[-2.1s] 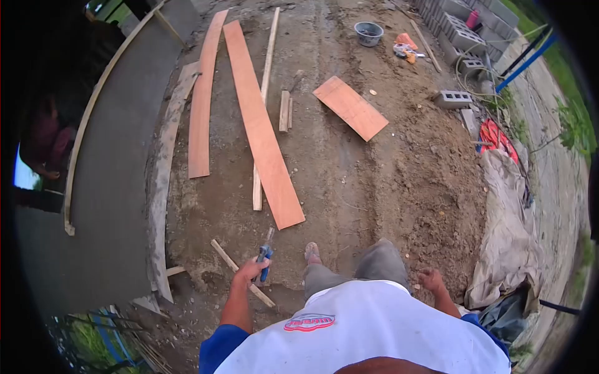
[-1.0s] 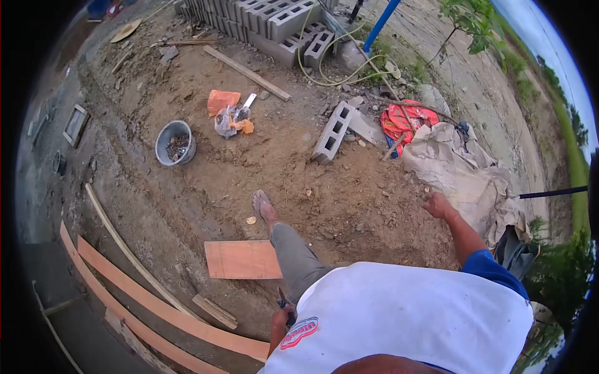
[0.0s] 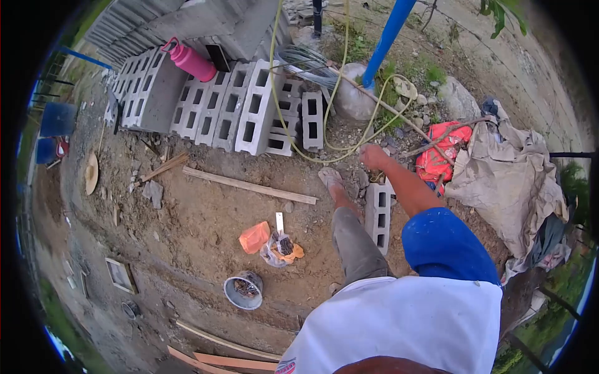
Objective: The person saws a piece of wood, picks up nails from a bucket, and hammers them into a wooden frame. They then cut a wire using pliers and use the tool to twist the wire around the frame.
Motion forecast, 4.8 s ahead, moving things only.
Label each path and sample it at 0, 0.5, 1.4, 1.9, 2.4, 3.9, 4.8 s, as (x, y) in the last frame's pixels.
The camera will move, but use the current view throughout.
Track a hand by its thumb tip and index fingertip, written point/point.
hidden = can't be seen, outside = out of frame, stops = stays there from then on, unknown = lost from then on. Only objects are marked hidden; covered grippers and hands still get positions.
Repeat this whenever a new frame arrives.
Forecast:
blue-handled pliers: (270, 329) (267, 243) (245, 205) (267, 240) (294, 241) (314, 52) (329, 50)
left hand: (303, 339)/(302, 339) (276, 254)/(278, 254) (252, 216)/(253, 216) (272, 248)/(273, 254) (298, 248)/(299, 252) (309, 57)/(322, 57) (327, 54)/(330, 57)
right hand: (361, 160)/(364, 155) (279, 76)/(288, 75) (381, 128)/(389, 129) (283, 55)/(286, 53) (283, 46)/(281, 52) outside outside

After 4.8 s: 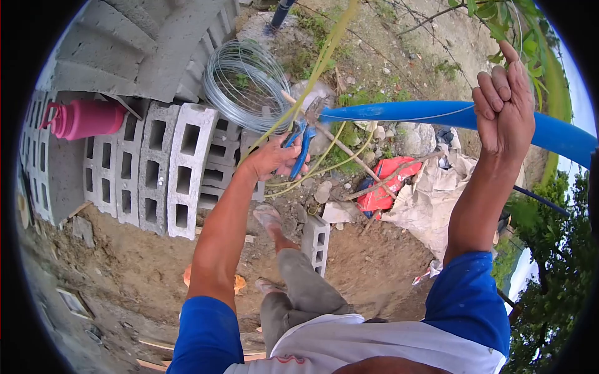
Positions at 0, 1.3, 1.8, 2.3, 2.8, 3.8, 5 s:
blue-handled pliers: (303, 134) outside outside outside outside outside outside
length of thin steel wire: (449, 113) (206, 367) outside outside outside outside outside
left hand: (300, 148)/(301, 143) outside outside outside outside outside outside
right hand: (518, 65)/(498, 40) (238, 360)/(237, 358) outside outside outside outside outside

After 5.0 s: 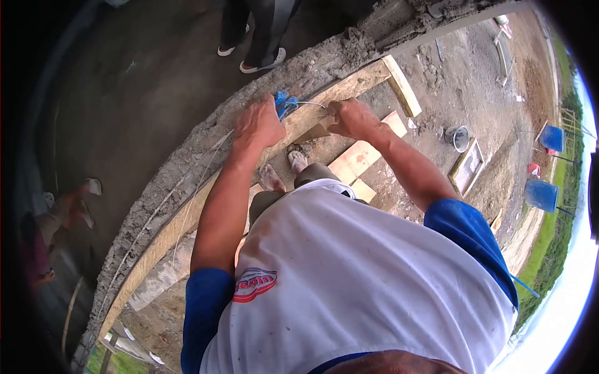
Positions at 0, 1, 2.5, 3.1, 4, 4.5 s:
blue-handled pliers: (283, 104) (284, 127) (234, 86) (234, 92) (210, 174) (182, 192)
length of thin steel wire: (307, 103) hidden (247, 73) (253, 74) (285, 101) (285, 101)
short piece of thin steel wire: hidden hidden hidden (150, 66) (181, 118) (199, 158)
left hand: (271, 121)/(265, 103) (286, 153)/(263, 133) (241, 101)/(232, 93) (248, 117)/(230, 109) (216, 183)/(216, 166) (200, 202)/(192, 203)
right hand: (333, 128)/(334, 114) (318, 98)/(323, 97) (309, 94)/(307, 87) (216, 61)/(217, 63) (254, 134)/(255, 133) (269, 155)/(270, 147)

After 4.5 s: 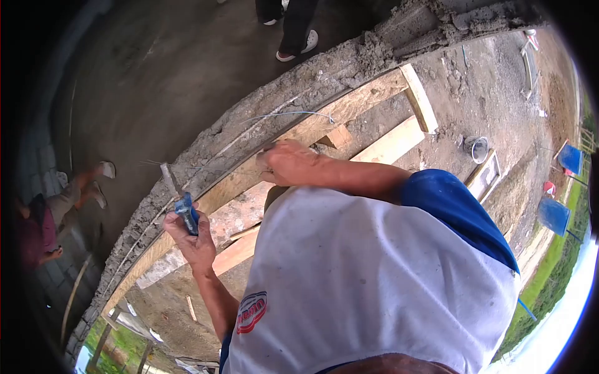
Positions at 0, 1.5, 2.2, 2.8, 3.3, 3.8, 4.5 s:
blue-handled pliers: (183, 204) (276, 134) (297, 160) (290, 156) (305, 154) stops
length of thin steel wire: (292, 113) (318, 143) hidden hidden (329, 148) (327, 147) (312, 155)
short piece of thin steel wire: (201, 169) hidden (210, 157) stops
left hand: (200, 214)/(193, 214) (259, 151)/(265, 135) (285, 205)/(291, 196) (281, 189)/(280, 175) (292, 181)/(291, 166) (296, 176)/(291, 160) (291, 169)/(290, 161)
right hand: (270, 170)/(271, 161) (335, 132)/(334, 122) (301, 176)/(305, 155) (342, 137)/(341, 124) (337, 131)/(340, 124) (339, 129)/(339, 122) (398, 154)/(402, 121)

